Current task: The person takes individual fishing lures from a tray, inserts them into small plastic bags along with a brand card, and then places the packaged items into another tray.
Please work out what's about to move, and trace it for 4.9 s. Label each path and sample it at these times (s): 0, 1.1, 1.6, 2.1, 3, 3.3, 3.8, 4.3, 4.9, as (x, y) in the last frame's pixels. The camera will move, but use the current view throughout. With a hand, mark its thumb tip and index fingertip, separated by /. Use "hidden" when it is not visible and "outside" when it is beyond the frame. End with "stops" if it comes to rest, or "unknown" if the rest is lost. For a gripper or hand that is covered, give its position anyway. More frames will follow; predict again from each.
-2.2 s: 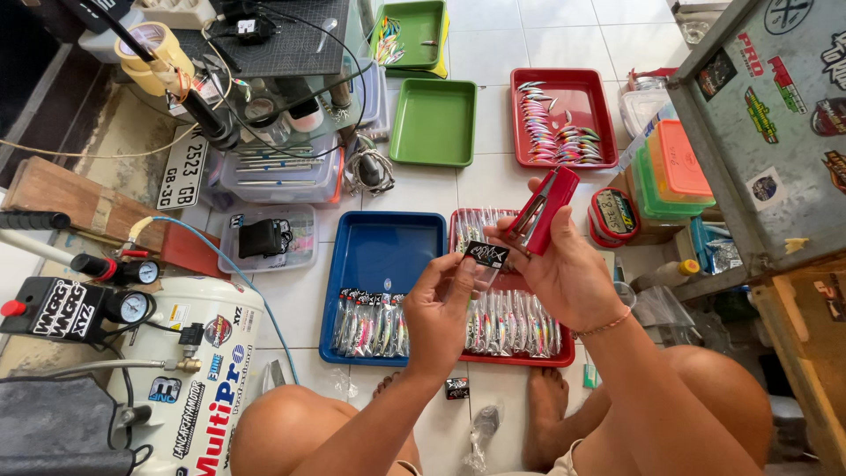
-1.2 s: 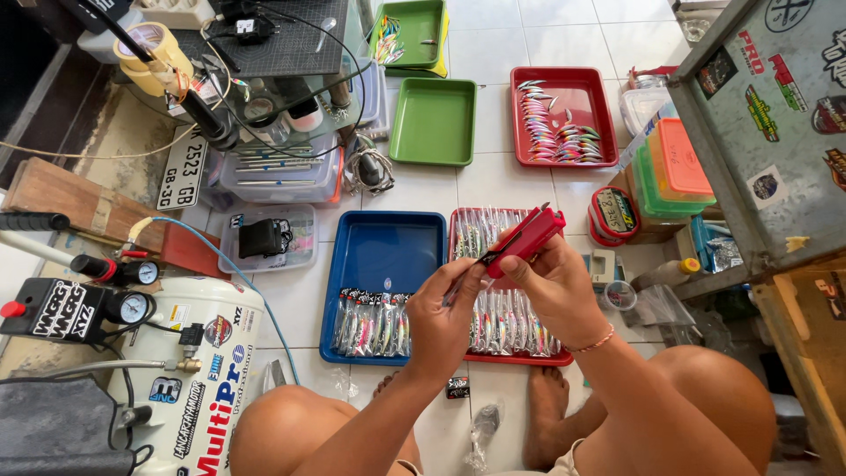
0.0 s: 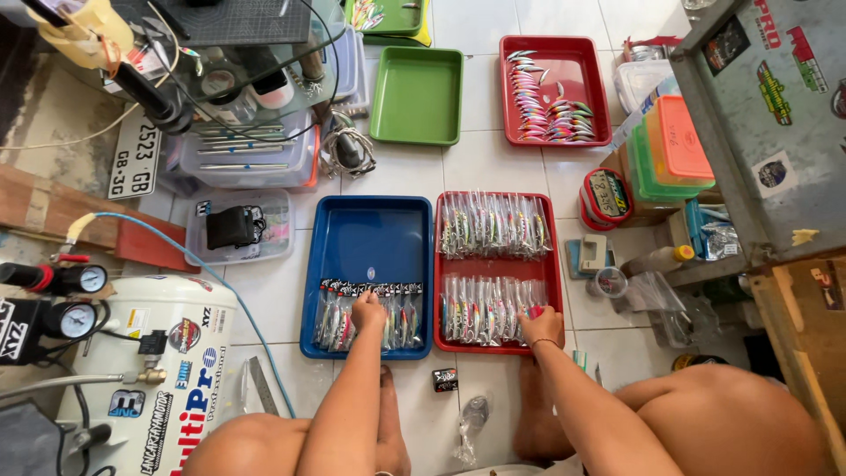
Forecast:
red stapler: (535, 312) (506, 319) (483, 267) (445, 360) (443, 382) (458, 309) (555, 263) (535, 273) (534, 268)
bagged fishing lure: hidden hidden (453, 272) (393, 264) (394, 269) (396, 269) (474, 294) (474, 305) (469, 305)
black brand card: hidden hidden hidden hidden hidden (444, 308) (503, 257) (491, 273) (481, 273)
left hand: (374, 294)/(374, 291) (455, 213)/(445, 185) (443, 262)/(411, 234) (386, 233)/(402, 225) (386, 236)/(390, 233) (384, 233)/(389, 225) (483, 282)/(480, 275) (483, 291)/(483, 280) (471, 280)/(475, 273)
right hand: (517, 316)/(538, 312) (493, 336)/(505, 331) (452, 281)/(461, 270) (435, 375)/(440, 363) (459, 379)/(449, 383) (435, 318)/(438, 313) (512, 255)/(513, 242) (493, 270)/(496, 261) (486, 267)/(483, 255)

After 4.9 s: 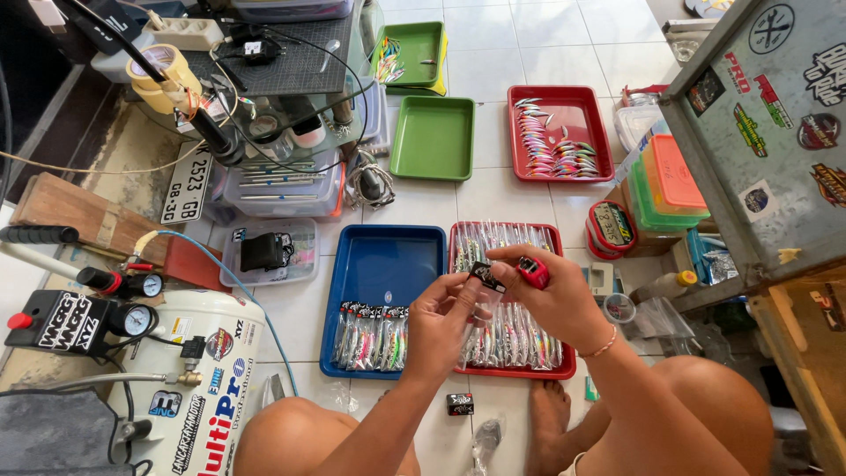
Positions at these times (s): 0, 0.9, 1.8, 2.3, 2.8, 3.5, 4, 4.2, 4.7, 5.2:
red stapler: (531, 271) (533, 273) (523, 233) (506, 250) (506, 251) (555, 259) (495, 342) (500, 341) (498, 316) (466, 344)
bagged fishing lure: (476, 304) (464, 295) (465, 295) (467, 303) (466, 304) (413, 281) (380, 327) (386, 332) hidden hidden
black brand card: (486, 276) (470, 266) (472, 267) (475, 270) (476, 272) (418, 259) (383, 307) (389, 308) hidden hidden
bagged fishing lure: hidden hidden hidden hidden hidden hidden hidden hidden (480, 297) (453, 263)
left hand: (478, 282)/(481, 278) (454, 272)/(459, 270) (455, 274)/(458, 270) (467, 283)/(468, 273) (469, 284)/(471, 275) (409, 264)/(412, 265) (386, 311)/(388, 313) (393, 316)/(395, 316) (426, 329)/(417, 325) (440, 213)/(451, 213)
right hand: (490, 270)/(487, 261) (540, 244)/(531, 251) (544, 229)/(504, 228) (495, 277)/(488, 248) (496, 274)/(489, 249) (534, 264)/(545, 260) (473, 350)/(492, 352) (480, 347)/(494, 353) (468, 321)/(482, 322) (457, 360)/(459, 344)

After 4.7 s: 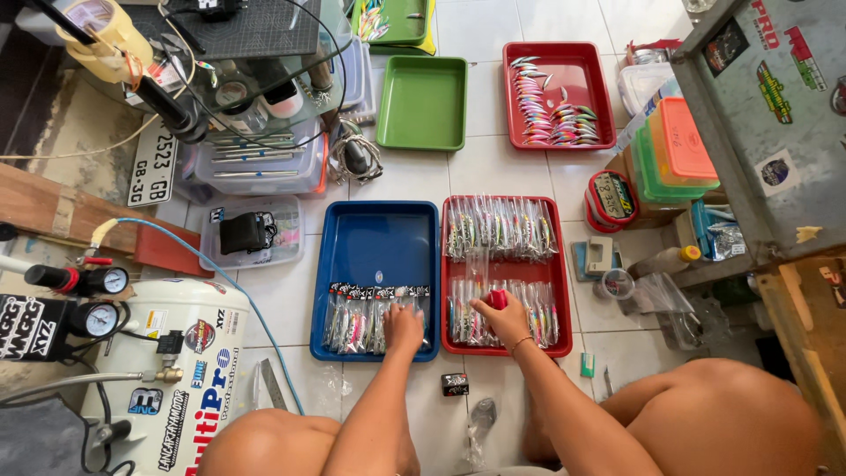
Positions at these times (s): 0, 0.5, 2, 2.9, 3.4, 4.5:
red stapler: (497, 300) (464, 330) (563, 272) (553, 262) (561, 243) (531, 246)
bagged fishing lure: (478, 280) (451, 257) (493, 314) (480, 322) (477, 307) (479, 310)
black brand card: hidden hidden (517, 284) (489, 264) stops
left hand: (422, 312)/(412, 308) (435, 202)/(448, 200) (519, 298)/(514, 286) (480, 279)/(491, 278) (467, 275)/(473, 270) (481, 284)/(483, 273)
right hand: (466, 306)/(480, 305) (455, 347)/(457, 330) (521, 283)/(521, 272) (508, 268)/(509, 261) (529, 243)/(521, 225) (519, 270)/(515, 225)

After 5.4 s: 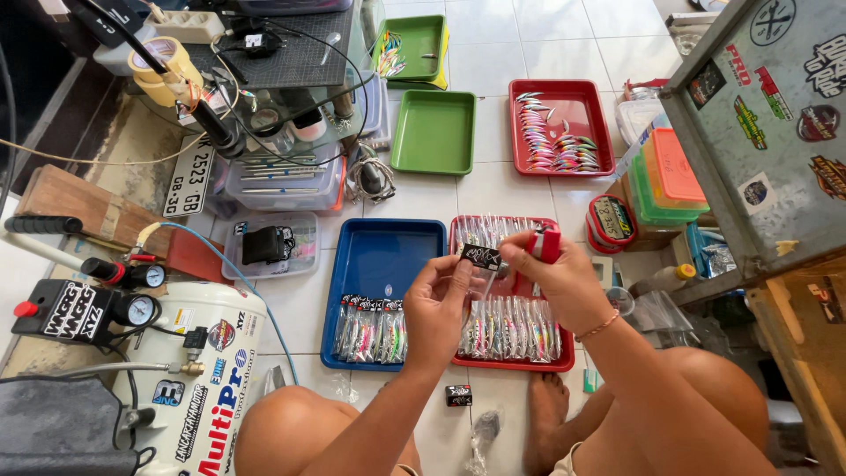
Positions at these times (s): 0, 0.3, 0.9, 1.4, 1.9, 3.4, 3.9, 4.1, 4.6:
red stapler: (545, 246) (529, 258) (531, 293) (472, 327) (469, 325) (461, 326) (564, 243) (548, 251) (539, 259)
bagged fishing lure: (472, 294) (463, 320) (391, 311) (371, 326) hidden hidden hidden hidden hidden
black brand card: (481, 257) (477, 272) (392, 289) (372, 303) hidden hidden hidden hidden hidden
bagged fishing lure: hidden hidden hidden hidden (458, 321) (422, 275) (472, 286) (478, 287) (478, 302)
black brand card: hidden hidden hidden hidden hidden hidden (512, 245) (500, 255) (494, 266)
left hand: (466, 265)/(469, 264) (468, 263)/(472, 262) (398, 310)/(399, 304) (389, 327)/(365, 313) (388, 311)/(383, 307) (424, 242)/(429, 242) (481, 270)/(482, 263) (493, 277)/(496, 269) (488, 277)/(494, 275)
right hand: (504, 250)/(505, 243) (487, 270)/(492, 265) (509, 303)/(514, 306) (453, 332)/(465, 338) (455, 332)/(462, 332) (443, 331)/(440, 326) (518, 242)/(519, 228) (504, 254)/(505, 246) (496, 265)/(495, 257)

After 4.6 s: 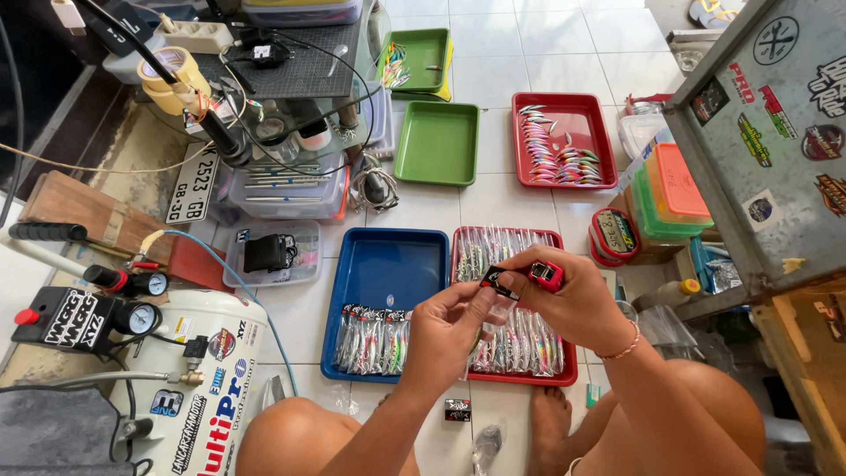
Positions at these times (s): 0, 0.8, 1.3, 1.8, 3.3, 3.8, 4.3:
bagged fishing lure: (482, 317) (474, 322) (472, 322) (473, 322) (478, 317) (476, 317) (463, 309)
black brand card: (500, 282) (484, 268) (484, 269) (484, 270) (490, 276) (486, 274) (466, 264)
left hand: (493, 293)/(499, 290) (472, 279)/(481, 273) (470, 279)/(473, 277) (469, 281)/(473, 278) (482, 300)/(470, 282) (472, 287)/(471, 278) (453, 275)/(456, 275)
right hand: (502, 281)/(501, 272) (501, 275)/(501, 273) (502, 280)/(504, 277) (500, 280)/(499, 278) (500, 280)/(505, 283) (500, 281)/(504, 284) (570, 229)/(528, 232)

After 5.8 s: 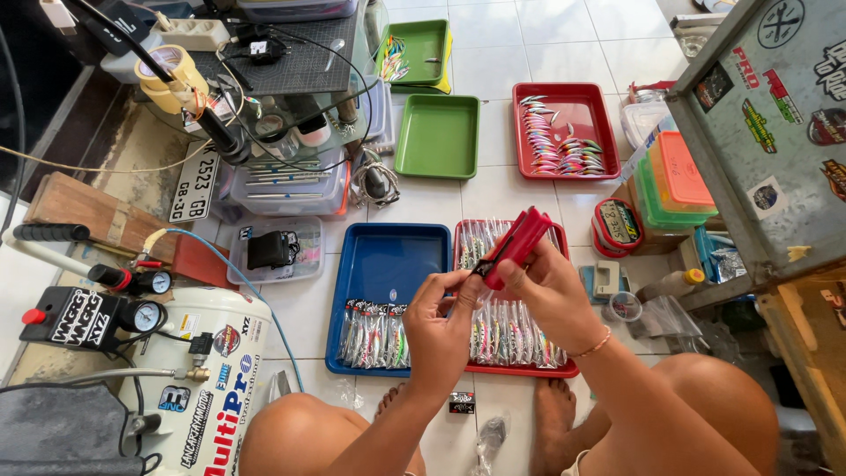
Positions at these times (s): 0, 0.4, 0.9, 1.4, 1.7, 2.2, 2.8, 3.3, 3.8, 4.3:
red stapler: (514, 247) (517, 261) (518, 252) (541, 338) (547, 339) (527, 314) (494, 287) (456, 399) (512, 270) (556, 274)
bagged fishing lure: (472, 304) (469, 311) (461, 302) (367, 329) (359, 332) hidden hidden hidden hidden hidden
black brand card: (481, 270) (476, 276) (475, 263) (374, 302) (364, 307) hidden hidden hidden hidden hidden
bagged fishing lure: hidden hidden hidden hidden (548, 326) (521, 292) (455, 270) (445, 287) (443, 295) (491, 322)
black brand card: hidden hidden hidden hidden hidden hidden hidden hidden (481, 270) (512, 280)
left hand: (476, 285)/(477, 274) (470, 268)/(468, 261) (469, 268)/(468, 274) (368, 321)/(369, 311) (372, 336)/(362, 324) (368, 331)/(350, 332) (451, 217)/(459, 225) (432, 250)/(436, 249) (444, 255)/(450, 249) (513, 294)/(513, 293)
right hand: (506, 265)/(501, 255) (483, 273)/(485, 268) (487, 256)/(493, 259) (528, 343)/(550, 338) (533, 347)/(553, 344) (504, 315)/(519, 314) (473, 285)/(471, 293) (470, 401)/(464, 397) (483, 272)/(485, 275) (517, 280)/(515, 277)

